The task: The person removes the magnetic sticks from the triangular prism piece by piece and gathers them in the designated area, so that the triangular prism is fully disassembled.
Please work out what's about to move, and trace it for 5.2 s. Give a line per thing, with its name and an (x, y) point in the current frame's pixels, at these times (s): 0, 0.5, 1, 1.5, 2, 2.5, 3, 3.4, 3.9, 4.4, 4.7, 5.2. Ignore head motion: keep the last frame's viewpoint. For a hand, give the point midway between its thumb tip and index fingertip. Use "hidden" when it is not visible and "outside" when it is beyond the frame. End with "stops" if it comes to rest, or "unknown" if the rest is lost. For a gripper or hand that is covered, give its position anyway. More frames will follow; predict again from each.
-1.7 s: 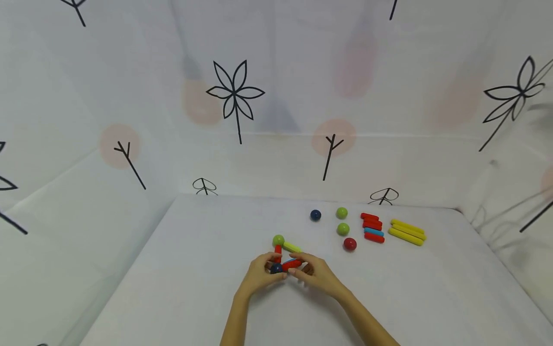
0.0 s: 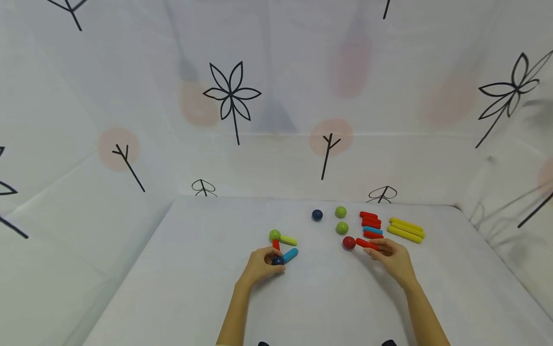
short lime green magnetic stick: (289, 240) (289, 240) (289, 240) (289, 240) (295, 249) (298, 253) (301, 253) (303, 251) (311, 245) (356, 242) (381, 249) (380, 253)
short light blue magnetic stick: (290, 255) (290, 254) (290, 255) (290, 255) (297, 266) (304, 269) (305, 271) (307, 271) (310, 267) (312, 261) stops
green magnetic ball: (275, 235) (275, 235) (275, 235) (275, 235) (281, 245) (283, 250) stops
short red magnetic stick: (276, 246) (276, 247) (276, 247) (276, 247) (283, 255) (288, 264) (290, 267) (293, 265) (295, 265) stops
dark blue magnetic ball: (277, 260) (277, 261) (277, 261) (277, 262) (284, 272) (292, 281) (294, 282) (299, 280) (303, 280) (309, 276) stops
left hand: (291, 264) (291, 265) (291, 265) (290, 265) (297, 274) (291, 250) (300, 248) (298, 249) (299, 250) stops
right hand: (376, 246) (387, 250) (390, 246) (392, 242) (370, 240) (320, 248) (310, 253) (311, 253) (319, 246) (367, 243) (393, 250) (394, 254)

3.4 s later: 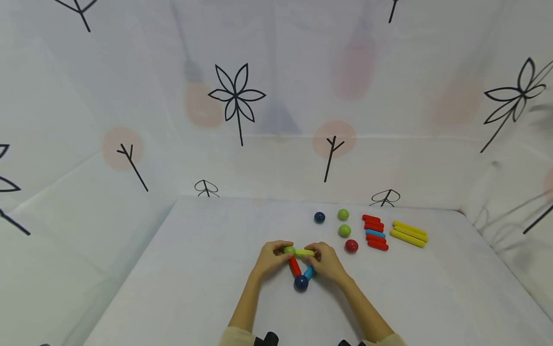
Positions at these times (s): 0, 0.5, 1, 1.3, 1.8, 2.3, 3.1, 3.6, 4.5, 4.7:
short lime green magnetic stick: (305, 253) (313, 248) (359, 245) (384, 253) (383, 257) (378, 251) stops
short light blue magnetic stick: (309, 273) (312, 270) (314, 264) (315, 264) (315, 264) (315, 264) (315, 264) (313, 269) (316, 261) (330, 262)
green magnetic ball: (289, 251) (289, 252) (288, 254) (288, 255) (288, 255) (288, 255) (293, 248) (294, 248) (293, 239) (292, 239)
short red magnetic stick: (295, 267) (297, 267) (299, 266) (300, 267) (300, 267) (300, 267) (301, 262) (297, 262) (293, 252) (292, 251)
dark blue magnetic ball: (301, 283) (305, 282) (312, 279) (311, 279) (311, 279) (311, 279) (311, 279) (301, 279) (293, 266) (291, 266)
left hand: (301, 251) (301, 252) (299, 254) (299, 255) (299, 255) (299, 255) (298, 250) (310, 277) (305, 268) (303, 267)
right hand: (313, 255) (322, 248) (370, 246) (396, 253) (397, 258) (395, 254) (350, 253) (320, 271) (319, 265) (334, 264)

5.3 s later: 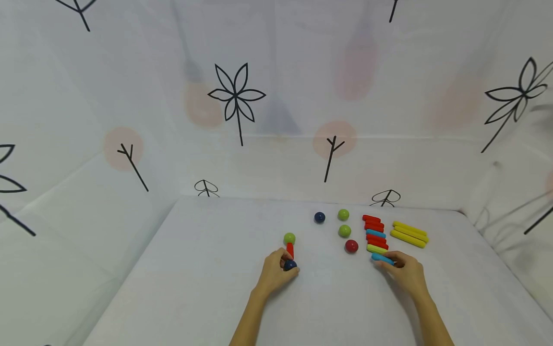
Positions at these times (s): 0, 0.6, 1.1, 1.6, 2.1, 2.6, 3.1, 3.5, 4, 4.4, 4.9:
green magnetic ball: (289, 238) (289, 239) (299, 243) (312, 274) (314, 267) (316, 265) (319, 241) (318, 232) stops
short red magnetic stick: (290, 251) (290, 251) (294, 253) (297, 271) stops
dark blue magnetic ball: (289, 265) (289, 266) (286, 266) (284, 268) stops
right hand: (389, 260) (393, 260) (389, 253) (330, 265) (317, 269) (317, 265) (326, 241) (327, 232) stops

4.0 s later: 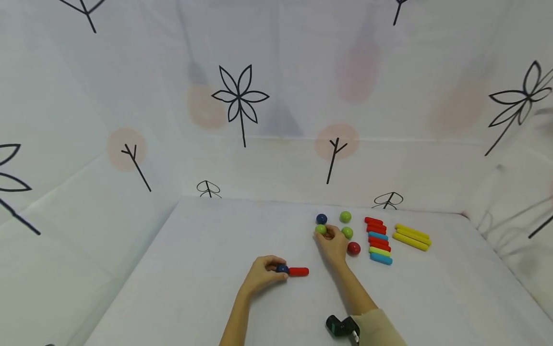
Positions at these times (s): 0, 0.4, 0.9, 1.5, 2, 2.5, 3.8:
short red magnetic stick: (299, 272) (299, 271) (299, 272) (299, 271) (302, 272) (313, 269) hidden
right hand: (329, 230) (330, 228) (330, 231) (319, 250) (305, 274) (316, 272) unknown

